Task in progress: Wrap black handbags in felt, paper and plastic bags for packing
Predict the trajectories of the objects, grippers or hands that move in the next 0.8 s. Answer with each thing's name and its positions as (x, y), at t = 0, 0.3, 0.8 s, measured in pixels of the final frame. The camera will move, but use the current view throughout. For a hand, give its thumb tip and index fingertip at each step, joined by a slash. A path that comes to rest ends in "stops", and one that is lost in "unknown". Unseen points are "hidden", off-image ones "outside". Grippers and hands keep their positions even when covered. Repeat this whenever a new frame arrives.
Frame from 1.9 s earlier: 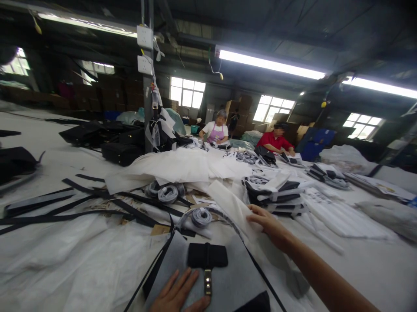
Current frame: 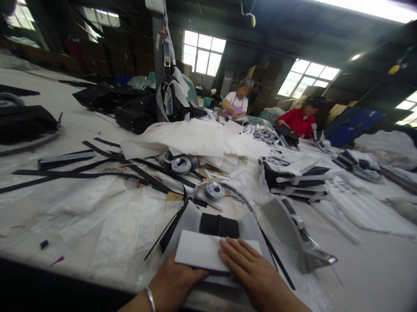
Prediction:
left hand: (200, 272)/(222, 263) (203, 270)/(221, 261) (221, 291)/(228, 279)
right hand: (239, 270)/(218, 253) (237, 277)/(218, 256) (233, 277)/(219, 257)

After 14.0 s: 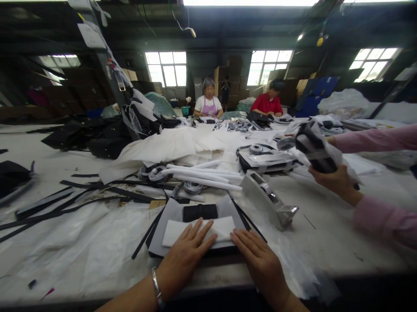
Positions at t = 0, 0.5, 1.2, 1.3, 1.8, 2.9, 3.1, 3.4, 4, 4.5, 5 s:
white folded paper sheet: (199, 231) (195, 229) (197, 228) (196, 228) (185, 222) (180, 221) stops
black handbag in grey felt: (199, 225) (196, 224) (196, 224) (195, 224) (187, 221) (181, 220) stops
grey tape dispenser: (268, 199) (268, 199) (268, 199) (268, 199) (268, 199) (268, 199) (266, 198) (265, 197) (261, 211) (274, 211) (285, 206)
left hand: (193, 248)/(217, 236) (208, 246)/(228, 233) (206, 243)/(228, 233) (207, 241)/(227, 231) (202, 243)/(212, 223) (187, 233)/(206, 219) stops
right hand: (246, 247)/(231, 235) (245, 246)/(231, 234) (246, 261)/(234, 248) (244, 261)/(233, 251) (224, 260)/(217, 234) (275, 211)/(296, 189) (277, 211)/(294, 193) (276, 207)/(281, 200) (276, 227)/(279, 216) (289, 228)/(294, 217) (302, 221)/(311, 210)

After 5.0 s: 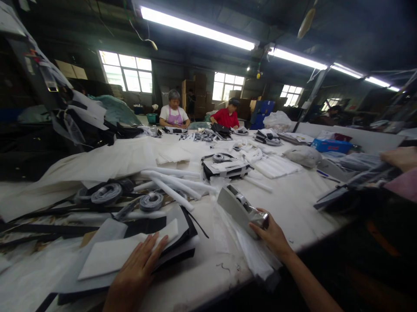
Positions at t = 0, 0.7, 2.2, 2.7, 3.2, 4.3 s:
white folded paper sheet: (129, 251) (127, 251) (124, 250) (141, 260) (146, 263) (143, 263)
black handbag in grey felt: (133, 248) (130, 248) (130, 247) (143, 251) stops
clear plastic strip: hidden (217, 229) hidden hidden (174, 216) (174, 212)
left hand: (144, 264)/(165, 240) (141, 263)/(161, 235) (129, 271)/(157, 237) (163, 274)/(175, 257) (168, 276)/(178, 262) (167, 274)/(178, 260)
right hand: (253, 222)/(259, 210) (218, 255)/(211, 259) unknown

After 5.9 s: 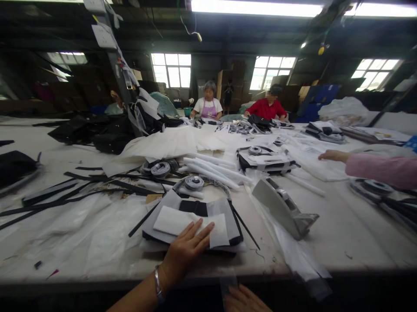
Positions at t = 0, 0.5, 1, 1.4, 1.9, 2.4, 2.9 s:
clear plastic strip: hidden (219, 223) (217, 220) (216, 215) (218, 217) (221, 215) (223, 211)

